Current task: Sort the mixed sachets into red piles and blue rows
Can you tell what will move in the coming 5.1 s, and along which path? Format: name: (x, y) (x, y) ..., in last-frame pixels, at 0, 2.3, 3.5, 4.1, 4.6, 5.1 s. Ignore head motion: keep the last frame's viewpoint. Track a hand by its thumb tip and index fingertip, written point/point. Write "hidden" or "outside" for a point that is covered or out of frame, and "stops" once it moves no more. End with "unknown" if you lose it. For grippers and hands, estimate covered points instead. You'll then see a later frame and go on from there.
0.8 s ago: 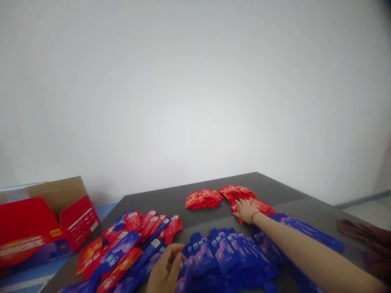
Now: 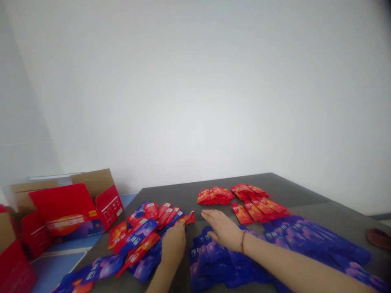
red sachet: (242, 214) (254, 211) (254, 214) (249, 218) (249, 218) hidden
left hand: (180, 230)/(184, 225) (257, 225)/(252, 206) (259, 225)/(252, 203) (245, 197)/(241, 188) (251, 196)/(247, 191) (261, 220)/(252, 202)
right hand: (209, 234)/(200, 216) (266, 202)/(267, 201) unknown

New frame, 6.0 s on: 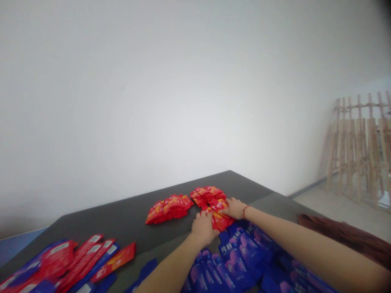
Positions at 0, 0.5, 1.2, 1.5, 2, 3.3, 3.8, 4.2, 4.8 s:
red sachet: (117, 261) (117, 261) (117, 261) (117, 261) (117, 261) (117, 261) (127, 257) (115, 281) outside
left hand: (219, 234)/(212, 214) (217, 224)/(216, 216) (215, 234)/(216, 224) (213, 232)/(215, 222) (219, 232)/(217, 213) (206, 222)/(206, 214) (123, 267)/(135, 251) outside/(119, 281) outside
right hand: (220, 212)/(224, 202) (220, 210)/(221, 203) (220, 211)/(219, 206) (217, 218)/(217, 208) unknown

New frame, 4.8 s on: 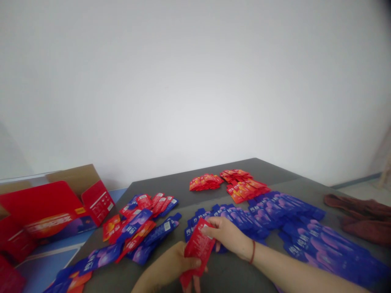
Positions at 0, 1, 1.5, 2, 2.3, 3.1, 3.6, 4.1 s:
red sachet: (197, 251) (227, 239) (240, 191) (235, 193) stops
red sachet: (137, 239) (137, 239) (137, 239) (137, 239) (137, 239) (144, 230) (151, 226) (200, 248)
right hand: (200, 232)/(202, 236) (229, 227)/(226, 239) (250, 184)/(241, 182) (246, 192)/(241, 191) (238, 191)/(233, 190) (194, 251)/(181, 245) (200, 271)/(187, 258) (199, 234)/(199, 236)

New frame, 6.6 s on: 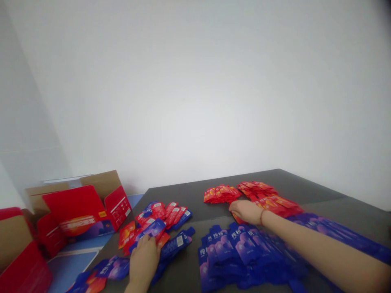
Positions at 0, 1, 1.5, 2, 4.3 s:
red sachet: (161, 240) (162, 239) (209, 253) (221, 276) hidden
left hand: (157, 243)/(156, 243) (157, 242)/(158, 245) (198, 242)/(202, 246) (221, 278)/(219, 280) (158, 239)/(149, 236)
right hand: (232, 213)/(230, 217) (204, 244)/(196, 241) (206, 252)/(206, 238) unknown

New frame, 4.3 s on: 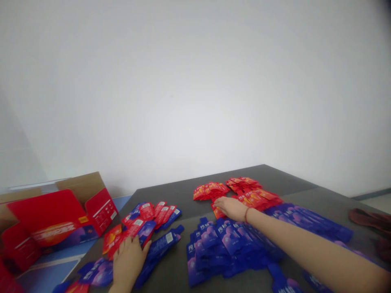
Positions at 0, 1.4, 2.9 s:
blue sachet: (143, 234) (225, 218) outside
left hand: (146, 241)/(137, 239) (217, 259)/(217, 238) (184, 254)/(189, 240)

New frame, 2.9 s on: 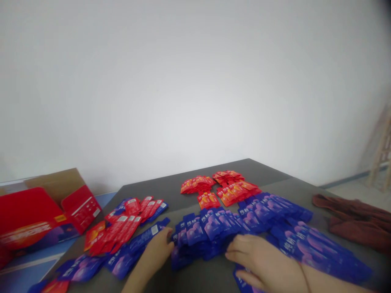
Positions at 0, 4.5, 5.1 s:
blue sachet: (243, 279) (240, 285) (234, 274)
right hand: (237, 278)/(224, 266) outside/(256, 273) (268, 290)/(248, 269)

